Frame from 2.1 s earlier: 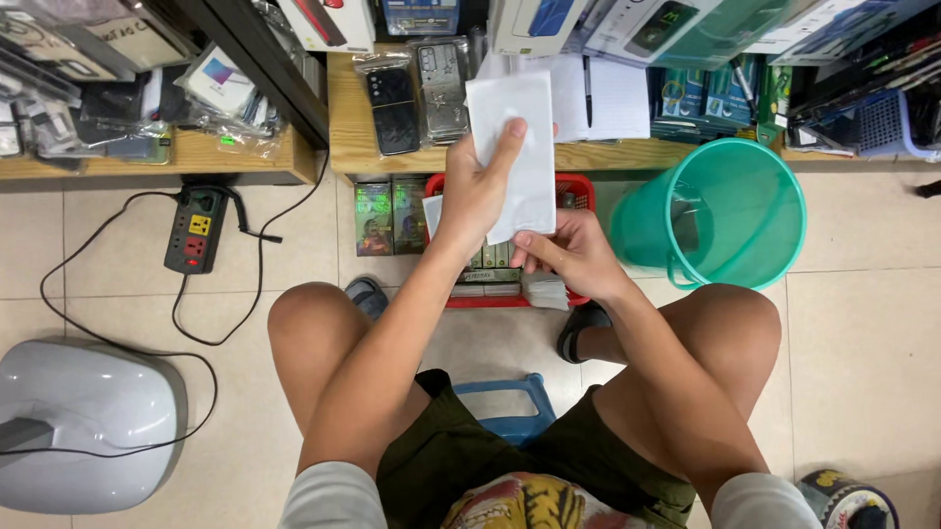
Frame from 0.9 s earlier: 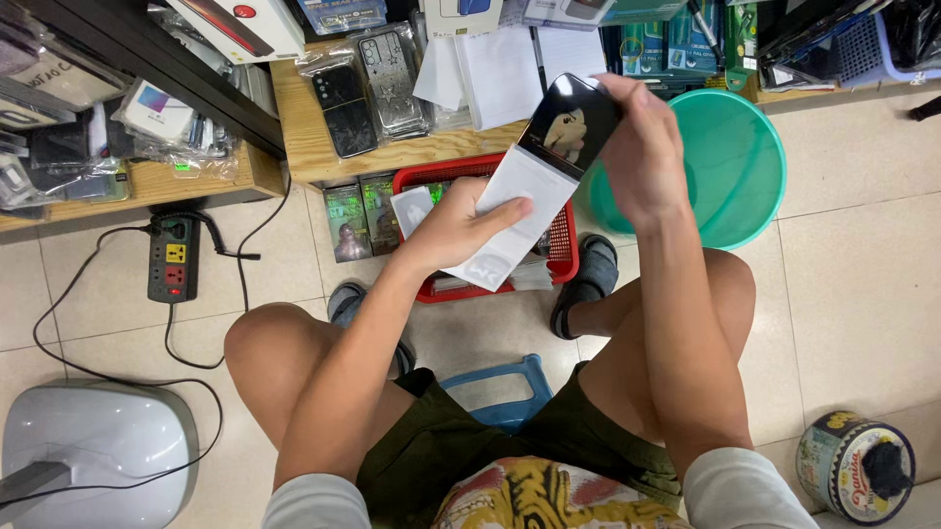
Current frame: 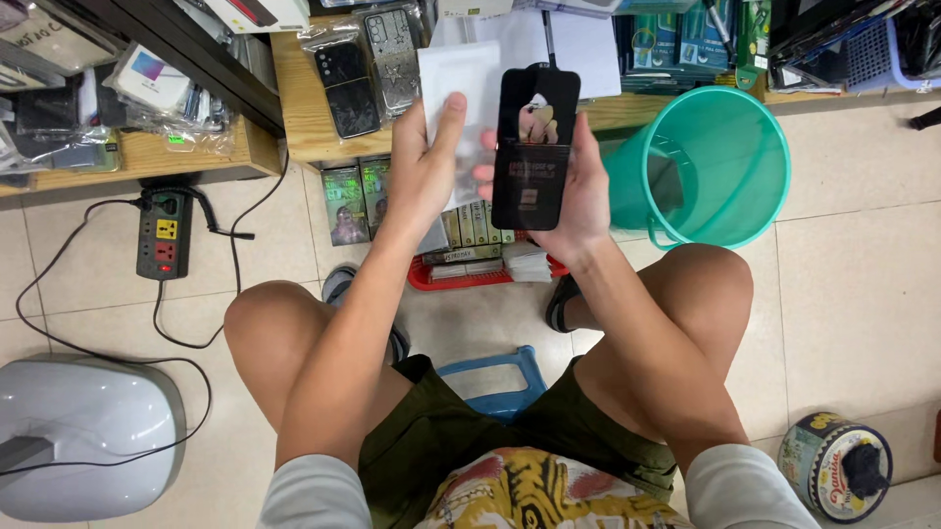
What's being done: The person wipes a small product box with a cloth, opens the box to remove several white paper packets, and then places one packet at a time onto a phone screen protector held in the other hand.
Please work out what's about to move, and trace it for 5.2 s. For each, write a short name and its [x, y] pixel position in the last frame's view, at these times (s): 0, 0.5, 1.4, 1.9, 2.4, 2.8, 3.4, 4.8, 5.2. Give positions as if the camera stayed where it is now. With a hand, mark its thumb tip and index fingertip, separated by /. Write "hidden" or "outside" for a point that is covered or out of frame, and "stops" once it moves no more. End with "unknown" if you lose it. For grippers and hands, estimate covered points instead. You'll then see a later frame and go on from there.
white paper sleeve: [460, 125] [461, 116] [465, 110] [465, 109] [463, 111] [457, 112] [471, 114] [485, 133] [510, 158]
black glass screen protector: [535, 147] [513, 155] [511, 156] [515, 154] [514, 156] [527, 137] [495, 113] [595, 88] [657, 85]
left hand: [459, 100]/[469, 113] [476, 102]/[479, 126] [476, 105]/[470, 139] [479, 103]/[476, 136] [477, 107]/[474, 140] [450, 96]/[464, 111] [456, 102]/[478, 105] [484, 113]/[481, 152] [522, 157]/[503, 179]
right hand: [581, 117]/[512, 116] [551, 128]/[485, 141] [477, 192]/[473, 177] [527, 152]/[473, 164] [551, 133]/[471, 156] [566, 141]/[494, 143] [491, 158]/[520, 107] [588, 114]/[596, 73] [740, 78]/[646, 39]

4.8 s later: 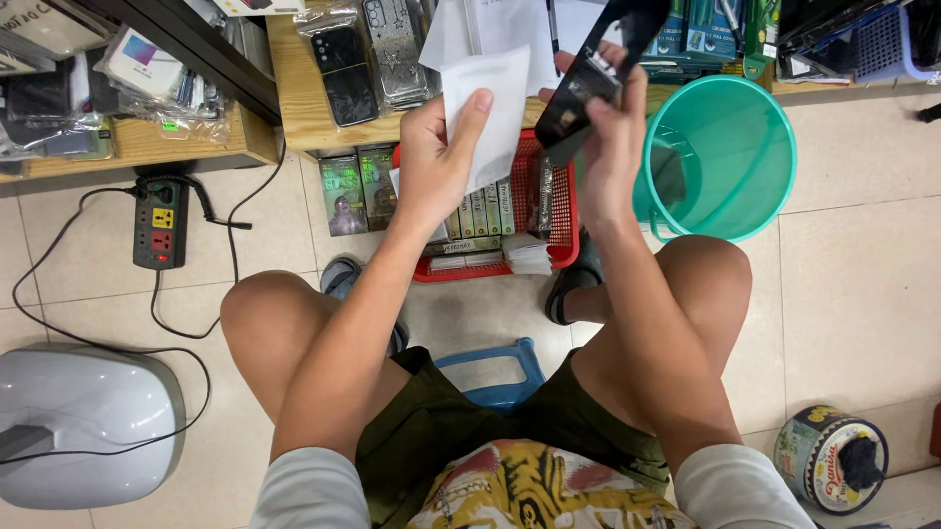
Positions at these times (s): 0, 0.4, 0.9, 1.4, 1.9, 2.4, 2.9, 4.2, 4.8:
white paper sleeve: [485, 121] [511, 147] [523, 157] [522, 155] [497, 134] [498, 144] [501, 154] [509, 193] [519, 194]
black glass screen protector: [600, 73] [664, 70] [632, 79] [641, 77] [651, 66] [590, 86] [623, 81] [612, 79] [589, 90]
left hand: [484, 99]/[481, 140] [523, 145]/[503, 168] [531, 154]/[523, 169] [530, 152]/[525, 160] [509, 130]/[487, 154] [509, 140]/[493, 152] [507, 184]/[494, 151] [537, 166]/[493, 184] [546, 172]/[502, 189]
right hand: [592, 101]/[601, 57] [752, 64]/[654, 21] [691, 69]/[610, 53] [708, 62]/[620, 52] [606, 95]/[610, 52] [537, 133]/[561, 111] [560, 119]/[596, 92] [678, 70]/[585, 66] [647, 79]/[581, 50]

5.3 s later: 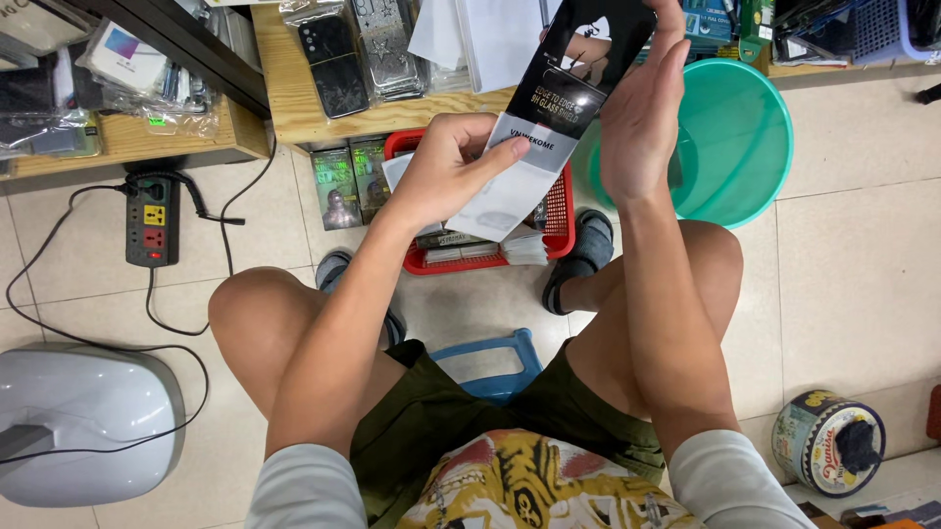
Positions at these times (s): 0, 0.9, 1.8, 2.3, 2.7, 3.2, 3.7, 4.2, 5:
white paper sleeve: [509, 179] [498, 168] [482, 152] [462, 112] [472, 188] [471, 184] [473, 192] [477, 203] [477, 203]
white paper sleeve: [397, 173] [397, 173] [397, 173] [397, 173] hidden hidden hidden [420, 131] [481, 132]
left hand: [526, 144]/[519, 165] [515, 129]/[513, 120] [507, 133]/[501, 108] [400, 64]/[349, 30] [397, 82]/[402, 66] [384, 84]/[389, 73] [400, 85]/[403, 67] [441, 92]/[407, 55] [512, 113]/[484, 85]
right hand: [684, 50]/outside [521, 130]/[529, 109] [546, 102]/[524, 81] [482, 148]/[484, 155] [486, 204]/[494, 208] [436, 206]/[446, 211] [436, 173]/[438, 172] [452, 167]/[474, 166] [492, 194]/[521, 181]

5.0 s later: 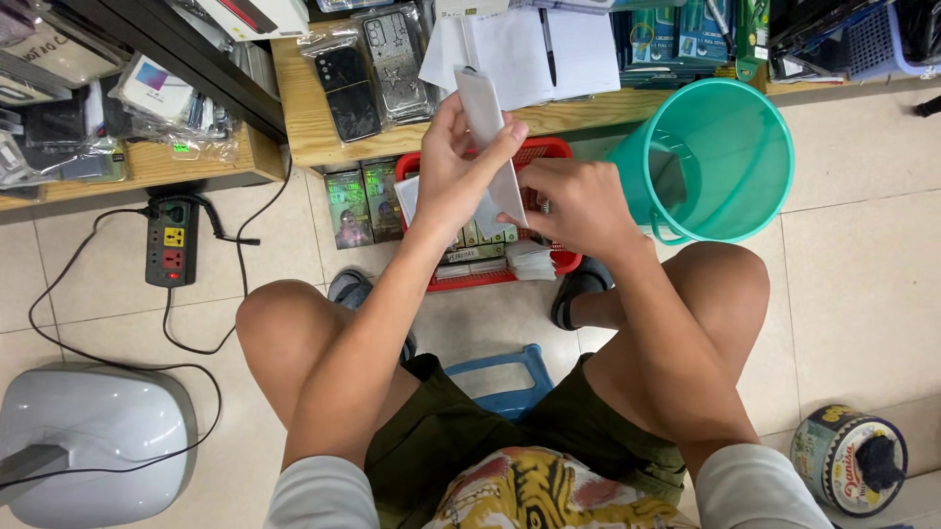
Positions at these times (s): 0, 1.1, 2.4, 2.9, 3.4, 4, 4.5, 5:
white paper sleeve: [491, 147] [489, 139] [484, 131] [486, 94] [483, 90] [482, 87] [497, 82] [492, 95]
black glass screen protector: hidden [552, 119] [548, 137] [530, 142] [528, 140] [527, 139] [512, 150] [485, 169]
left hand: [521, 129]/[494, 104] [506, 171]/[489, 95] [467, 112]/[486, 103] [488, 114]/[500, 104] [487, 109]/[494, 99] [487, 113]/[494, 102] [486, 111]/[488, 89] [457, 98]/[471, 122]
right hand: [502, 206]/[530, 194] [606, 103]/[604, 116] [597, 112]/[520, 120] [569, 127]/[495, 124] [567, 125]/[493, 121] [566, 125]/[491, 132] [555, 134]/[482, 145] [520, 147]/[461, 170]

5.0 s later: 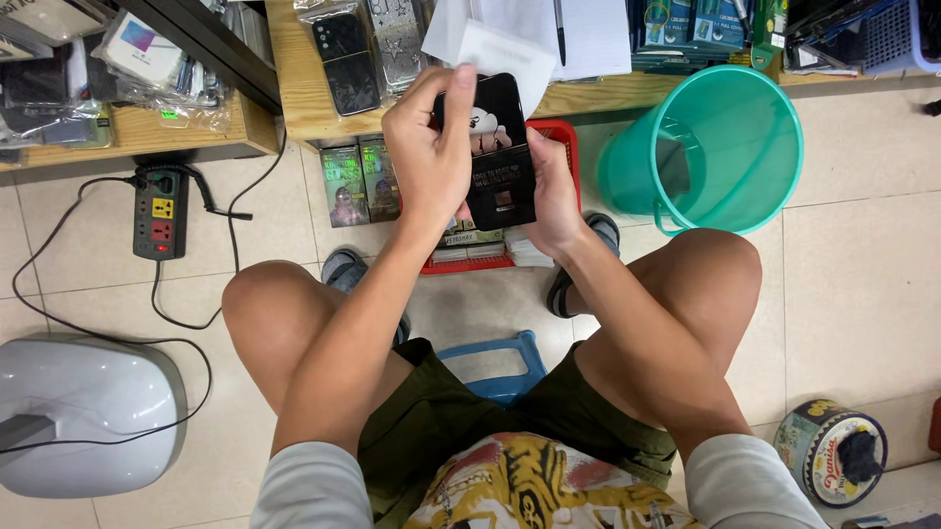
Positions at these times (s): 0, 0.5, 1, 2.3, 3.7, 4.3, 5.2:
white paper sleeve: [503, 71] [498, 68] [487, 63] [489, 101] [486, 99] [504, 119] [530, 144]
black glass screen protector: [491, 150] [492, 150] [494, 148] [508, 93] [512, 92] [599, 53] [670, 77]
left hand: [466, 72]/[480, 100] [507, 88]/[486, 92] [414, 63]/[471, 75] [480, 80]/[480, 46] [484, 83]/[489, 53] [500, 91]/[484, 136] [547, 149]/[504, 164]
right hand: [529, 129]/[465, 150] [534, 129]/[474, 157] [537, 123]/[475, 149] [554, 112]/[558, 78] [553, 118]/[560, 92] [565, 109]/[601, 55] [747, 77]/[654, 47]

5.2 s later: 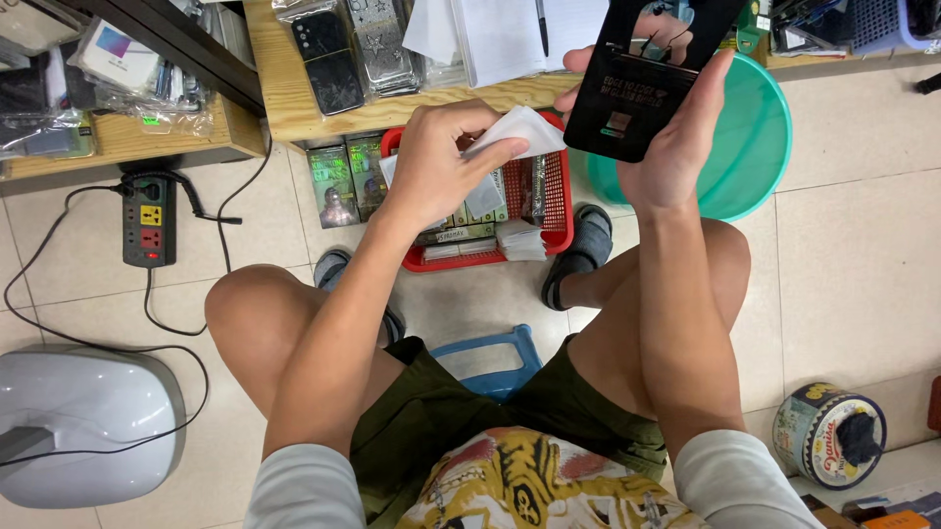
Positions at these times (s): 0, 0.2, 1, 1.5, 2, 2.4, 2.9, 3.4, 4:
white paper sleeve: [512, 138] [514, 144] [513, 173] [516, 179] [499, 168] [485, 162] [481, 151] [490, 128] [493, 118]
black glass screen protector: [647, 66] [640, 66] [615, 75] [579, 76] [551, 97] [529, 112] hidden hidden hidden
left hand: [529, 143]/[486, 159] [529, 151]/[480, 164] [541, 166]/[496, 180] [532, 153]/[536, 160] [522, 145]/[529, 143] [515, 135]/[511, 144] [511, 125]/[506, 135] [516, 127]/[518, 113] [514, 123]/[515, 127]
right hand: [723, 62]/[630, 36] [711, 63]/[621, 38] [679, 89]/[619, 24] [634, 85]/[588, 42] [622, 59]/[598, 69] [551, 103]/[550, 88] [533, 131]/[521, 123] [535, 111]/[534, 118] [540, 121]/[529, 138]

